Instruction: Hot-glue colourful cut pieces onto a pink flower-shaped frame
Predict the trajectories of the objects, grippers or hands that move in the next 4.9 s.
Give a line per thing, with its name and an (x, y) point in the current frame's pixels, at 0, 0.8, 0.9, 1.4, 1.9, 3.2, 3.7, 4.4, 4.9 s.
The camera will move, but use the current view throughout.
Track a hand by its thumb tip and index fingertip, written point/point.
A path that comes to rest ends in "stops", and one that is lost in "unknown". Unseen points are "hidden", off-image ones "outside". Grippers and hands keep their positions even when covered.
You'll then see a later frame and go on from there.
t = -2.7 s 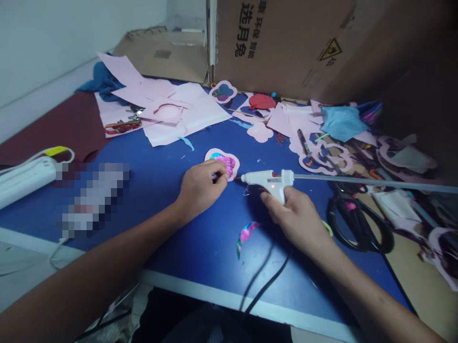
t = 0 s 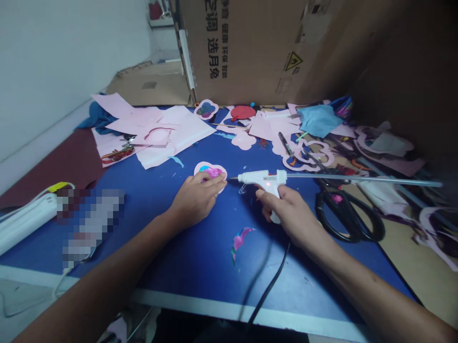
white hot glue gun: (268, 181) (271, 179) (273, 179) (272, 179) (272, 179) (264, 183) (262, 184) (258, 185) (251, 188)
left hand: (214, 194)/(229, 185) (208, 175)/(218, 169) (213, 176)/(222, 169) (218, 185)/(226, 175) (217, 184)/(224, 174) (211, 180)/(222, 169) (214, 183)/(226, 172) (212, 187)/(226, 172) (211, 189)/(225, 172)
right hand: (255, 190)/(265, 207) (257, 188)/(264, 201) (257, 187)/(264, 200) (257, 187)/(264, 202) (256, 187)/(265, 205) (250, 190)/(255, 208) (248, 191)/(255, 209) (246, 193)/(254, 211) (239, 197)/(249, 212)

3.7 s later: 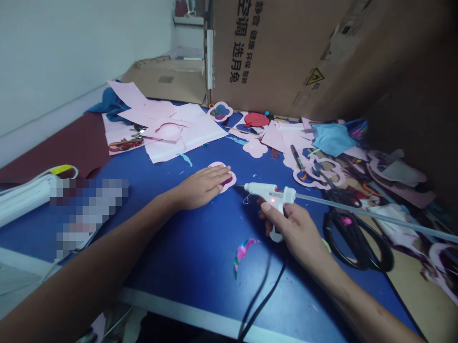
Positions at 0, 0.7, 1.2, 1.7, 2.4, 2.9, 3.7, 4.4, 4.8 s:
white hot glue gun: (274, 195) (270, 195) (261, 198) (255, 197) (254, 196) (253, 196) (255, 196) stops
right hand: (260, 201)/(263, 219) (257, 202)/(262, 221) (250, 205)/(256, 222) (245, 203)/(249, 219) (244, 202)/(252, 218) (246, 205)/(255, 220) (248, 205)/(257, 221) (250, 202)/(259, 218) (252, 201)/(261, 217)

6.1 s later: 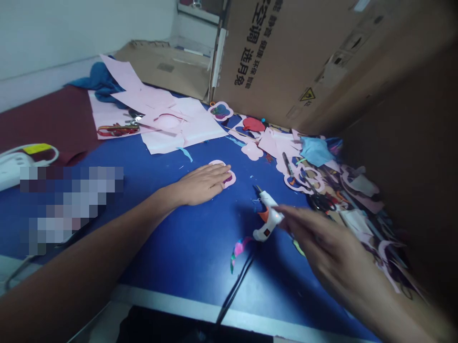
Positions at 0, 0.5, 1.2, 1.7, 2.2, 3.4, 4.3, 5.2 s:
right hand: (280, 221)/(263, 211) (253, 189)/(232, 179) (246, 188)/(231, 185) (244, 191)/(230, 188) (241, 194)/(227, 190) (244, 192)/(229, 186) (241, 194)/(227, 188) (244, 188)/(232, 181)

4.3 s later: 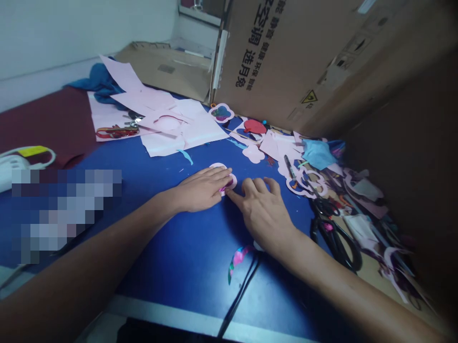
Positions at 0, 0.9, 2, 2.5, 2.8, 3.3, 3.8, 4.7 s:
pink flower-shaped frame with colourful fabric: (223, 179) (223, 179) (222, 178) (222, 178) (222, 181) (217, 181) (216, 187) (253, 191)
left hand: (223, 191)/(234, 180) (223, 191)/(233, 179) (223, 191)/(235, 180) (220, 192)/(234, 178) (217, 176)/(228, 164) (213, 168)/(220, 160) (211, 176)/(219, 159) (249, 177)/(241, 160)
right hand: (243, 198)/(228, 191) (246, 191)/(233, 184) (243, 198)/(229, 190) (276, 184)/(257, 168) (297, 196)/(282, 177) (302, 195)/(287, 182) (295, 196)/(283, 185) (274, 186)/(268, 204)

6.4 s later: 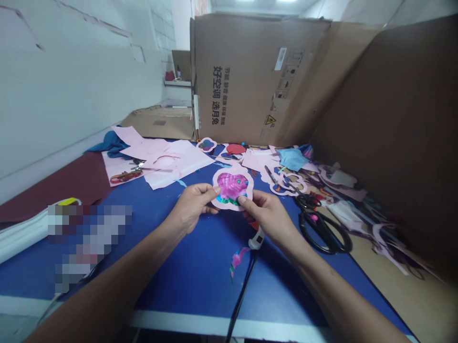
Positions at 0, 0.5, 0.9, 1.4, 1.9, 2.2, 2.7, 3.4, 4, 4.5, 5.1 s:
white hot glue gun: (257, 237) (257, 237) (257, 237) (257, 237) (257, 237) (257, 237) (259, 218) (251, 205) (244, 181) (237, 184) (243, 188)
pink flower-shaped frame with colourful fabric: (233, 188) (231, 193) (225, 208) (210, 198) (210, 199) (209, 199) (219, 199) (205, 199) (205, 199) (206, 198) (203, 194)
left hand: (227, 188)/(220, 197) (226, 186)/(217, 195) (227, 190)/(220, 194) (208, 185)/(203, 191) (206, 189)/(202, 194) (203, 190)/(200, 191) (220, 201)/(219, 207) (251, 235)/(241, 242) (233, 205)/(232, 210) (200, 198)/(210, 195) (196, 191)/(200, 191)
right hand: (236, 195)/(241, 206) (237, 196)/(242, 208) (231, 204)/(239, 215) (244, 199)/(243, 201) (247, 200)/(245, 201) (246, 200)/(245, 201) (261, 220)/(259, 229) (250, 219)/(247, 232) (233, 188)/(231, 197) (229, 192)/(231, 201) (236, 194)/(238, 209)

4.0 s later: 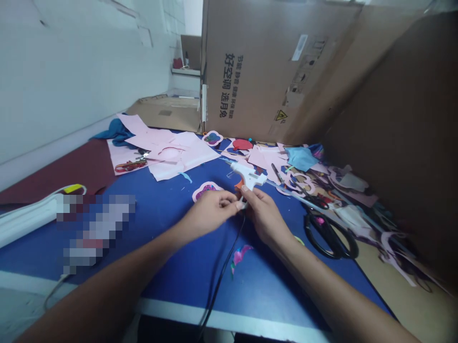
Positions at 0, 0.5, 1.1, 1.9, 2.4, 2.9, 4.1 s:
white hot glue gun: (250, 178) (241, 178) (244, 180) (249, 182) (250, 181) (246, 181) (245, 187)
pink flower-shaped frame with colourful fabric: (207, 191) (209, 192) (207, 189) (205, 190) (208, 190) (197, 185) (204, 183)
left hand: (237, 201)/(235, 206) (203, 192)/(213, 190) (200, 185)/(204, 185) (173, 180)/(177, 181) (201, 181)/(202, 181) (189, 173)/(190, 173) (202, 192)/(200, 195)
right hand: (239, 185)/(236, 194) (234, 188)/(234, 197) (240, 191)/(241, 206) (240, 192)/(242, 210) (239, 192)/(241, 208) (238, 194)/(241, 207) (236, 197)/(238, 209)

